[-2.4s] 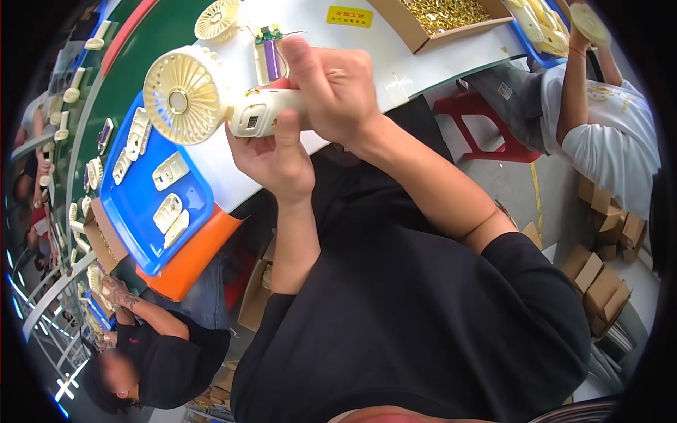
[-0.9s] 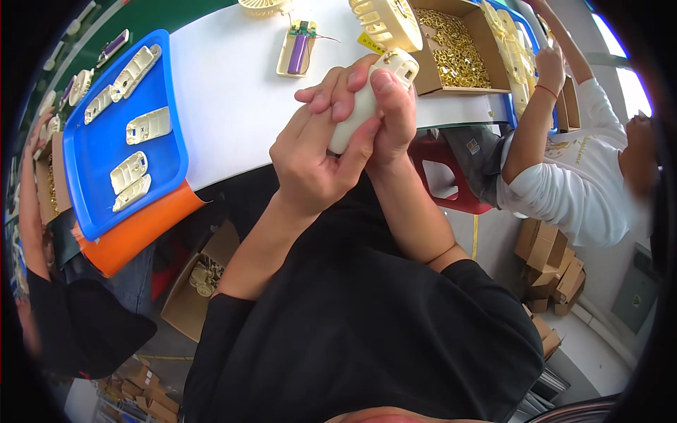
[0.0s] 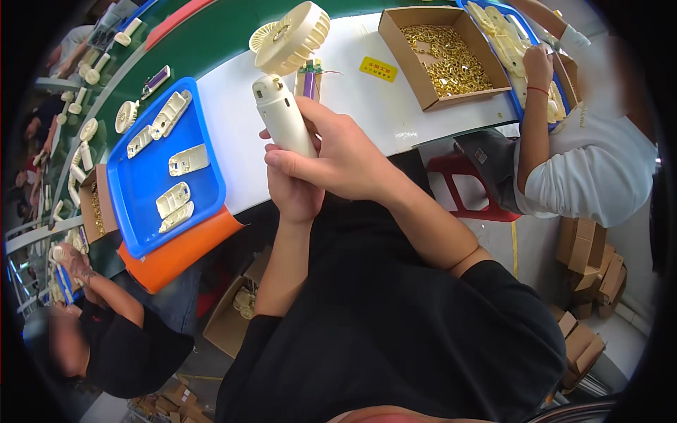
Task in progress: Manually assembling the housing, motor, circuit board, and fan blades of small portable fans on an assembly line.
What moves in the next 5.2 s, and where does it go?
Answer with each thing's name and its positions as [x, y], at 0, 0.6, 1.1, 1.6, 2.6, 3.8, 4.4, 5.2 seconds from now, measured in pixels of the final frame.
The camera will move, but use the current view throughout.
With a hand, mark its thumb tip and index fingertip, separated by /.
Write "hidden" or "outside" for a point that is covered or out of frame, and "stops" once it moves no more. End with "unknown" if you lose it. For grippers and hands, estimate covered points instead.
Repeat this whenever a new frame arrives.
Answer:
cream handheld fan with closed housing: [281, 90] outside outside outside hidden hidden hidden hidden
cream fan assembly with purple battery: [308, 72] [308, 72] [308, 72] [308, 72] [308, 67] [314, 75] [315, 75] [350, 119]
left hand: [270, 144]/[298, 120] [331, 47]/[322, 41] [405, 93]/[404, 91] [423, 115]/[419, 113] [311, 88]/[298, 82] [280, 76]/[298, 75] [282, 81]/[300, 79] [333, 113]/[344, 114]
right hand: [271, 150]/[280, 135] [287, 1]/outside outside outside [323, 75]/[323, 74] [319, 65]/[312, 70] [325, 68]/[319, 74] [321, 52]/[324, 83]

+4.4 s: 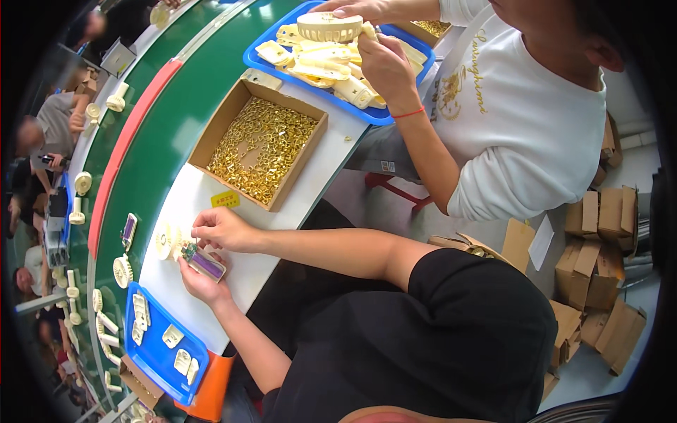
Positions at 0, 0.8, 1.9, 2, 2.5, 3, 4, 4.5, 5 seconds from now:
cream fan assembly with purple battery: [187, 252] [218, 289] [198, 331] [197, 335] [204, 348] [209, 343] [201, 330] [167, 316] [175, 325]
left hand: [178, 258]/[190, 241] [213, 280]/[224, 266] [199, 318]/[212, 299] [201, 322]/[211, 303] [213, 323]/[223, 306] [223, 321]/[228, 305] [200, 319]/[216, 296] [167, 312]/[179, 282] [174, 320]/[185, 288]
right hand: [192, 234]/[193, 238] [176, 236]/[206, 232] [160, 288]/[158, 268] [169, 292]/[164, 265] [194, 318]/[172, 283] [199, 318]/[181, 279] [174, 311]/[164, 272] [199, 287]/[200, 282] [192, 288]/[191, 293]

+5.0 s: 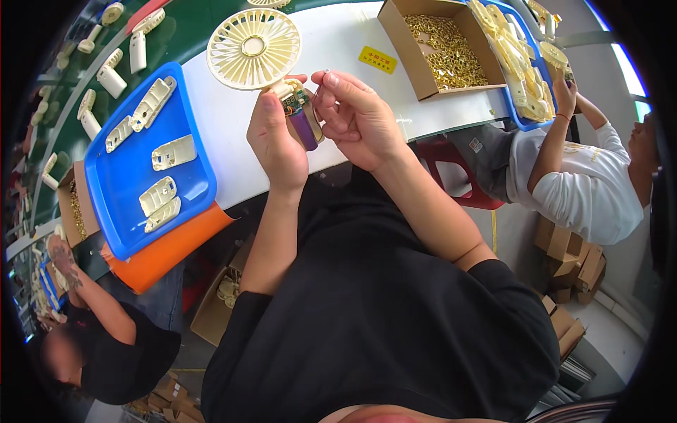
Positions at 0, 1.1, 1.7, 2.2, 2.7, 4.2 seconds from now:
cream fan assembly with purple battery: [279, 88] [297, 93] [276, 104] [286, 104] [280, 97] [290, 78]
left hand: [257, 94]/[297, 77] [283, 107]/[303, 87] [256, 124]/[286, 90] [265, 122]/[291, 88] [287, 123]/[288, 87] [262, 81]/[299, 77]
right hand: [331, 76]/[314, 82] [323, 108]/[333, 117] [313, 117]/[326, 126] [317, 118]/[329, 127] [318, 110]/[330, 119] [437, 53]/[435, 46]

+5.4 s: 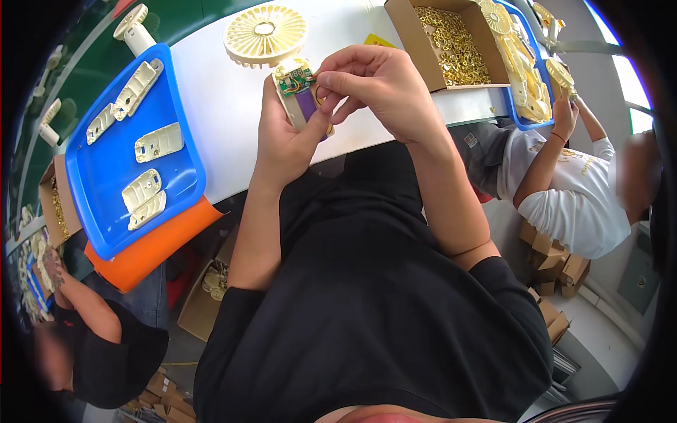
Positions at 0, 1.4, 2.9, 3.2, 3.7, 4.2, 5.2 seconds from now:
small gold ring cap: hidden hidden hidden [434, 36] [391, 47] [341, 67] [314, 70]
left hand: [329, 106]/[307, 74] [303, 112]/[286, 78] [316, 89]/[303, 73] [319, 90]/[306, 73] [311, 91]/[299, 75] [306, 88]/[295, 74] [316, 90]/[300, 75]
right hand: [325, 75]/[319, 77] [323, 140]/[313, 120] [435, 44]/[437, 41] [436, 39]/[436, 35] [336, 63]/[343, 61] [356, 60]/[354, 60] [318, 66]/[319, 74]

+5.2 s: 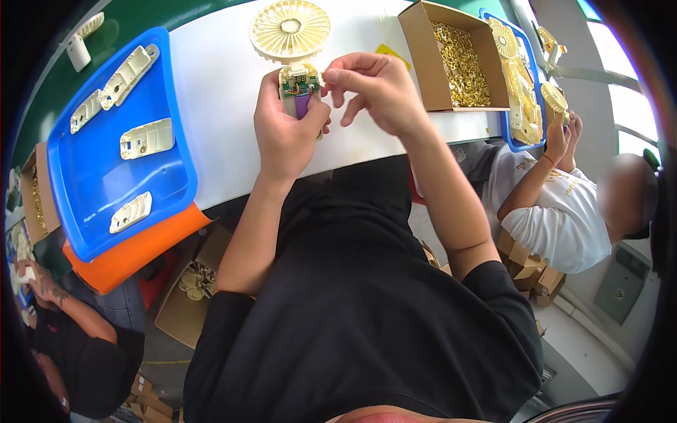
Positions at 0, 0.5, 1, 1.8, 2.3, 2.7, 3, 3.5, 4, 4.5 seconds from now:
cream fan assembly with purple battery: [297, 70] [303, 75] [298, 74] [299, 75] [324, 79] [326, 97] [322, 104] [316, 111] [310, 120] [270, 120]
small gold ring cap: [323, 76] [322, 78] [316, 76] [314, 79] [341, 90] [342, 102] [341, 111] [338, 117] [329, 126] [290, 126]
small gold ring cap: hidden hidden hidden hidden [439, 31] [309, 92] [295, 99] [294, 112] [293, 113] [257, 117]
left hand: [322, 97]/[306, 79] [324, 99]/[307, 78] [320, 98]/[304, 79] [319, 102]/[308, 85] [333, 113]/[330, 99] [328, 129]/[321, 114] [320, 138]/[314, 115] [321, 149]/[314, 123] [317, 160]/[309, 137] [283, 160]/[275, 144]
right hand: [328, 73]/[327, 80] [326, 75]/[322, 79] [321, 82]/[317, 77] [440, 63]/[440, 57] [446, 33]/[445, 28] [325, 82]/[317, 80] [311, 87]/[302, 81] [308, 98]/[297, 99] [293, 112]/[295, 95] [228, 93]/[218, 78]

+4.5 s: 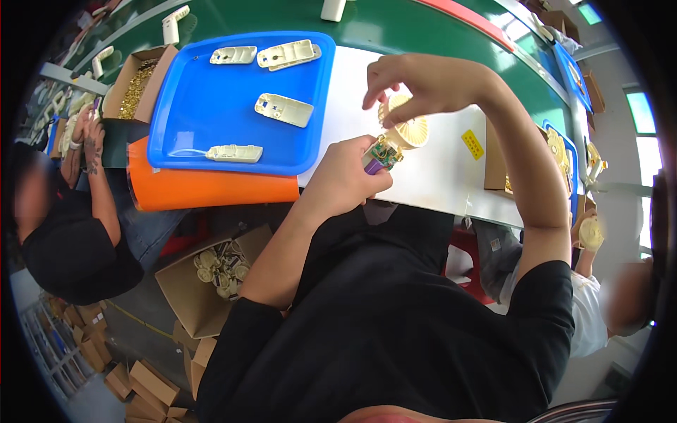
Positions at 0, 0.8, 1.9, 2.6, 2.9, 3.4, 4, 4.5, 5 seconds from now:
cream fan assembly with purple battery: [389, 145] [309, 117] [398, 116] [416, 126] [417, 124] [417, 119] [430, 127] [435, 116] [433, 114]
cream handle cover shell: [288, 54] [288, 54] [422, 160] [420, 151] [413, 147] [406, 148] [397, 145] [402, 121] [378, 126]
cream handheld fan with closed housing: [333, 8] [353, 33] hidden hidden hidden hidden hidden hidden hidden
small gold ring cap: [399, 157] [326, 118] [412, 114] hidden hidden hidden hidden hidden hidden
small gold ring cap: [382, 139] [292, 122] [384, 115] hidden hidden hidden hidden hidden hidden
left hand: [388, 176]/[384, 164] [332, 145]/[328, 130] [415, 137]/[414, 130] [407, 124]/[428, 123] [411, 128]/[435, 125] [427, 133]/[428, 119] [440, 149]/[437, 125] [454, 144]/[444, 116] [414, 110]/[447, 108]
right hand: [381, 111]/[374, 98] [359, 7]/[353, 9] [429, 172]/[435, 153] [416, 171]/[439, 152] [415, 165]/[439, 151] [415, 180]/[429, 168] [469, 163]/[451, 160] [476, 121]/[447, 141] [417, 181]/[442, 150]

